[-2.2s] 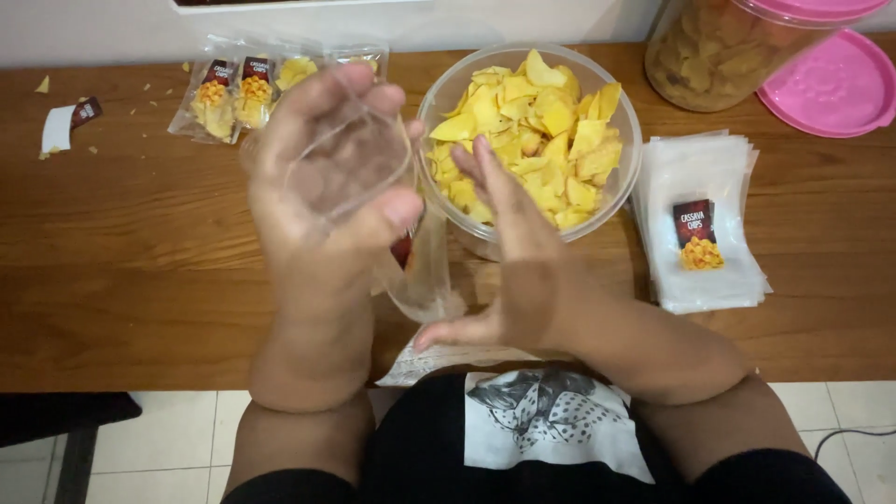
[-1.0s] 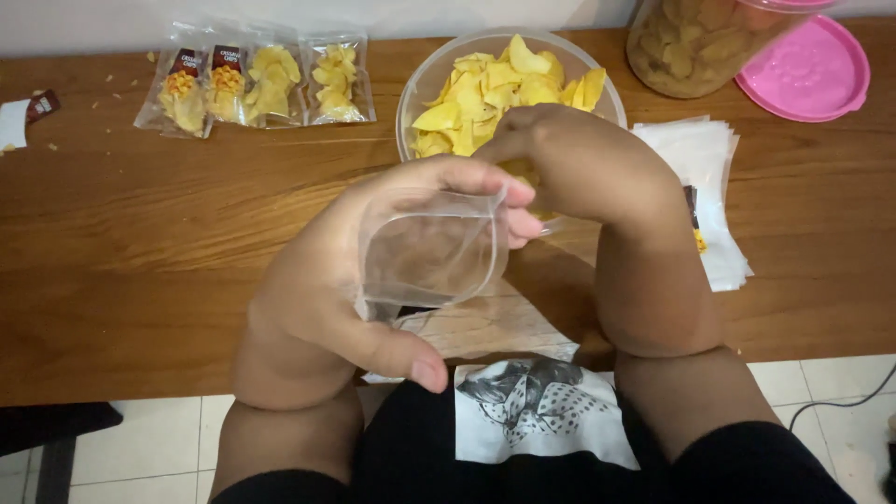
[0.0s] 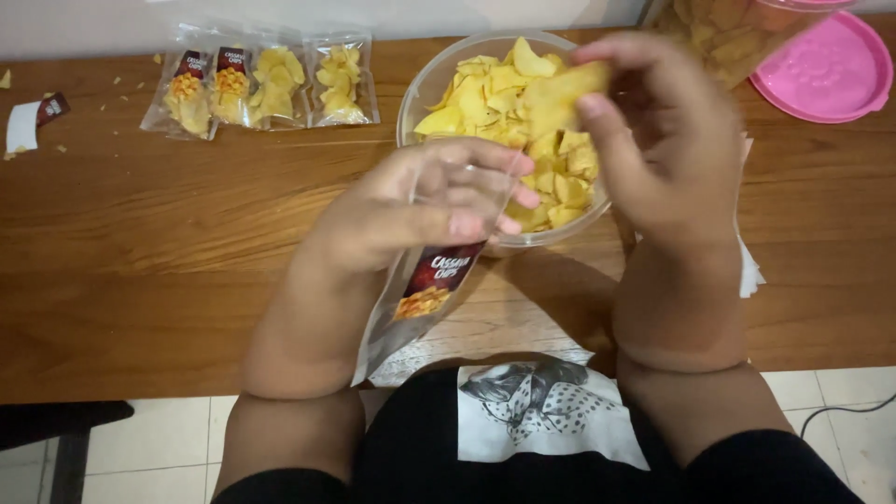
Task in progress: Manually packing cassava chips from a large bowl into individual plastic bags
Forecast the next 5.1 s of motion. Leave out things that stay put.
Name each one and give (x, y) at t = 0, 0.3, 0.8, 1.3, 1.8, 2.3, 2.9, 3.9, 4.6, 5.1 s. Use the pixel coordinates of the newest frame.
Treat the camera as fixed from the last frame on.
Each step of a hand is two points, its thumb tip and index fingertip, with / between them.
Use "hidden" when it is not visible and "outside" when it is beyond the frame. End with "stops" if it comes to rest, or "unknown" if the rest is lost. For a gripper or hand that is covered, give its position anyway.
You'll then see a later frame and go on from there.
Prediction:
clear labelled cassava chips pouch: (441, 263) (446, 284) (457, 247) (455, 240) (436, 234) (437, 261) (447, 262) (453, 263) (456, 260) (455, 256)
yellow cassava chip: (563, 95) (502, 192) hidden hidden hidden hidden hidden hidden hidden hidden
small bunch of yellow cassava chips: hidden hidden hidden hidden hidden (564, 103) (586, 115) (528, 133) (569, 80) (554, 99)
left hand: (483, 230)/(530, 167) (504, 246)/(549, 209) (489, 282)/(540, 172) (444, 309)/(536, 183) (456, 270)/(511, 155) (473, 234)/(522, 176) (509, 179)/(520, 199) (510, 183)/(536, 195) (510, 178)/(534, 183) (507, 173)/(540, 175)
right hand: (588, 92)/(586, 59) (519, 180)/(533, 155) (542, 171)/(531, 139) (519, 187)/(519, 190) (519, 188)/(524, 184) (521, 123)/(536, 94) (530, 115)/(554, 97) (509, 161)/(508, 71) (532, 77)/(533, 81) (549, 73)/(561, 70)

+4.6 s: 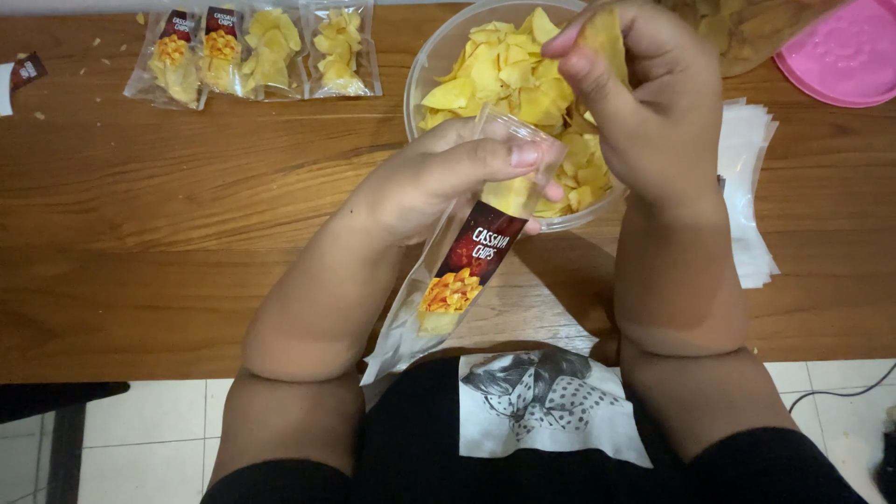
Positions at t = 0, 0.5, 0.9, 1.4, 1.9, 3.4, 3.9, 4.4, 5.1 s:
clear labelled cassava chips pouch: (470, 245) (468, 240) (470, 246) (456, 244) (425, 211) (479, 262) (482, 258) (421, 198) (341, 198)
small bunch of yellow cassava chips: (602, 49) (584, 70) (532, 106) (493, 130) (443, 207) hidden hidden hidden hidden
small bunch of yellow cassava chips: hidden hidden hidden hidden hidden (563, 156) (553, 156) (436, 195) hidden
left hand: (534, 157)/(556, 163) (531, 152)/(561, 155) (542, 171)/(565, 170) (500, 177)/(559, 151) (405, 263)/(497, 138) (539, 238)/(588, 185) (530, 261)/(591, 180) (415, 197)/(439, 46) (344, 278)/(310, 21)
right hand: (562, 44)/(560, 49) (581, 39)/(592, 38) (542, 74)/(568, 60) (549, 140)/(543, 70) (535, 131)/(552, 80) (558, 150)/(569, 101) (569, 113)/(597, 103) (631, 153)/(594, 49) (400, 355)/(479, 117)

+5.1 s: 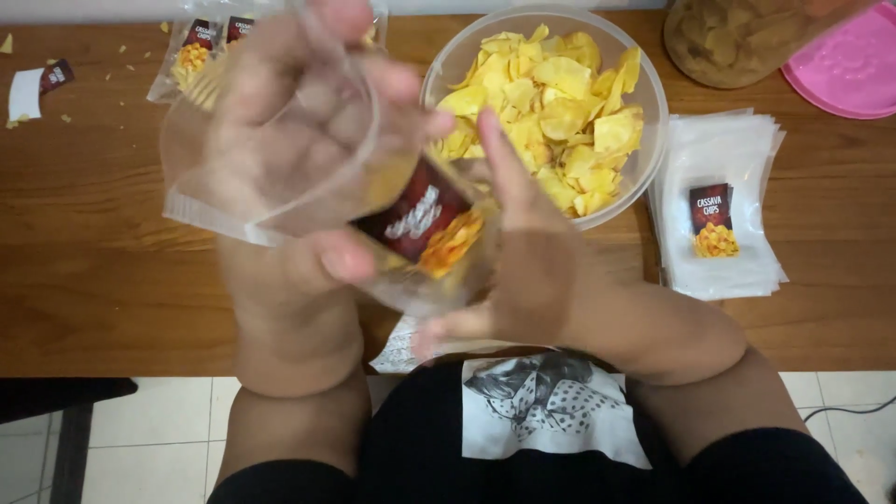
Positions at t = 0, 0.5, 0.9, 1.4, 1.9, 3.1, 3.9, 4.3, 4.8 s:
clear labelled cassava chips pouch: (364, 189) (421, 201) (452, 209) (456, 232) (455, 231) (477, 223) (502, 252) (531, 254) (509, 273)
small bunch of yellow cassava chips: hidden hidden hidden (562, 86) (627, 35) (681, 58) (713, 85) hidden hidden
left hand: (365, 265)/(340, 24) (468, 270)/(482, 94) (500, 268)/(526, 110) (507, 234)/(537, 132) (506, 202)/(546, 148) (465, 210)/(572, 132) (505, 235)/(605, 159) (536, 259)/(628, 186) (558, 259)/(631, 187)
right hand: (412, 348)/(492, 119) (556, 134)/(561, 49) (559, 141)/(551, 102) (559, 97)/(555, 70) (602, 51)/(656, 14) (674, 60)/(651, 20) (773, 66)/(697, 62) (656, 172)/(562, 140) (549, 310)/(531, 238)

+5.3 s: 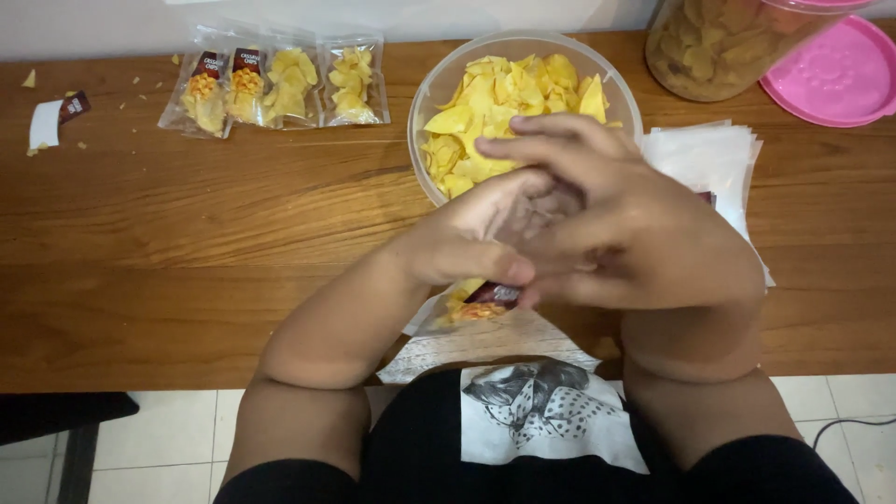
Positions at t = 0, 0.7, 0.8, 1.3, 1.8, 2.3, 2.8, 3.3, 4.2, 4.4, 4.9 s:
clear labelled cassava chips pouch: (490, 280) (417, 143) (415, 142) (450, 162) (479, 167) (489, 181) (503, 213) (497, 219) (513, 267) (514, 292) (503, 286)
small bunch of yellow cassava chips: hidden hidden hidden hidden hidden (573, 117) (610, 94) (602, 113) hidden hidden hidden
left hand: (542, 270)/(594, 207) (437, 171)/(437, 109) (433, 168)/(441, 108) (458, 189)/(472, 134) (484, 203)/(499, 155) (495, 212)/(505, 159) (513, 242)/(534, 198) (514, 241)/(536, 190) (533, 295)/(534, 233) (523, 328)/(545, 278) (524, 306)/(546, 249)
right hand: (523, 307)/(517, 280) (517, 207)/(535, 135) (509, 228)/(519, 162) (545, 174)/(538, 173) (545, 211)/(561, 192) (542, 160)/(555, 98) (599, 119)/(639, 64) (582, 148)/(599, 92) (545, 126)/(553, 89) (545, 179)/(552, 119) (526, 307)/(538, 259)

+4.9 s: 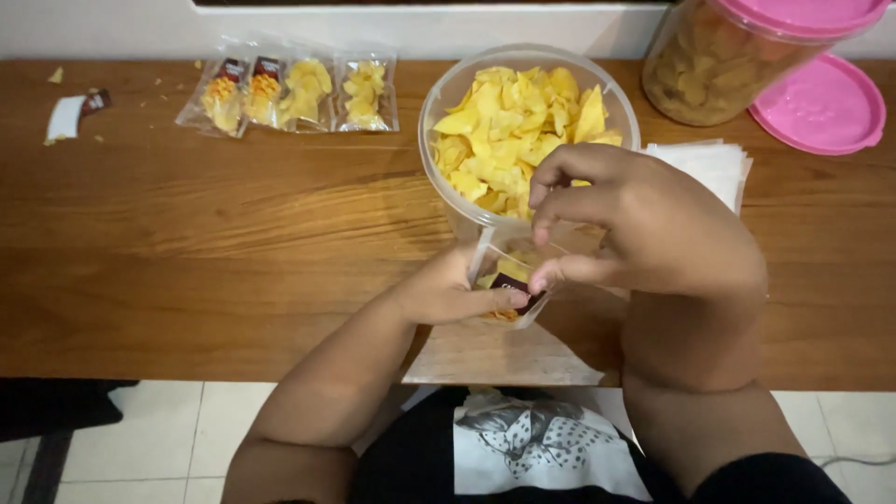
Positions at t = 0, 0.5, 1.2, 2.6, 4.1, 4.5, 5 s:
clear labelled cassava chips pouch: (507, 280) (495, 276) (493, 277) (498, 278) (490, 305) (516, 295) (529, 315)
left hand: (527, 300)/(549, 247) (512, 318)/(542, 267) (501, 311)/(541, 258) (498, 304)/(549, 259) (496, 271)/(527, 256) (517, 270)/(521, 260) (527, 280)/(514, 293)
right hand: (531, 292)/(544, 247) (531, 182)/(513, 211) (544, 146)/(529, 90) (553, 117)/(536, 90) (497, 304)/(495, 279) (527, 289)/(529, 277) (534, 293)/(537, 282)

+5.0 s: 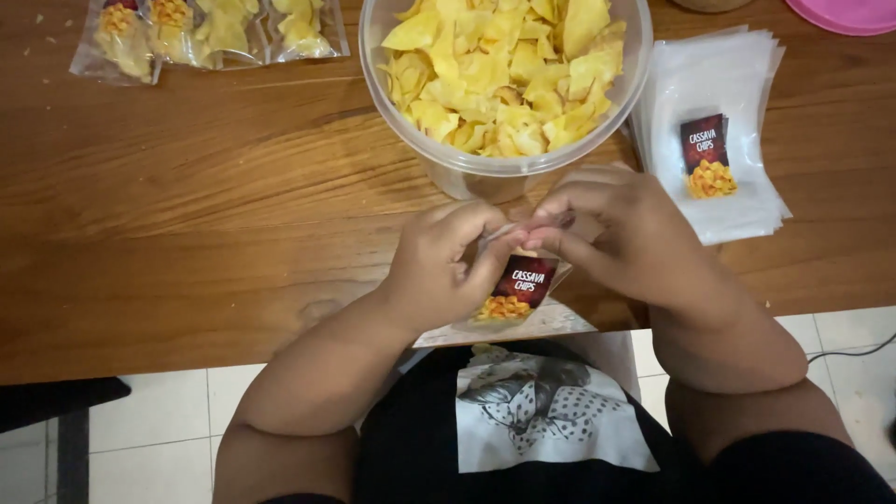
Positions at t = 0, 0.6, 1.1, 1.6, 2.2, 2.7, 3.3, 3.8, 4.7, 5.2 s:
clear labelled cassava chips pouch: (521, 273) (507, 238) (506, 241) (515, 259) (532, 258) (538, 227) (523, 214) (462, 174) (501, 179) (526, 199)
left hand: (515, 233)/(500, 249) (488, 202)/(459, 219) (491, 199)/(465, 214) (509, 217)/(482, 233) (534, 246)/(526, 194) (552, 286)/(527, 205) (547, 263)/(512, 250) (500, 217)/(473, 230) (449, 191)/(443, 239) (469, 200)/(473, 238)
right hand: (524, 246)/(528, 232) (555, 207)/(569, 209) (542, 216)/(540, 212) (529, 230)/(518, 216) (528, 210)/(534, 208) (620, 185)/(631, 150) (563, 245)/(558, 232) (541, 224)/(548, 210) (572, 176)/(557, 225) (592, 185)/(568, 173)

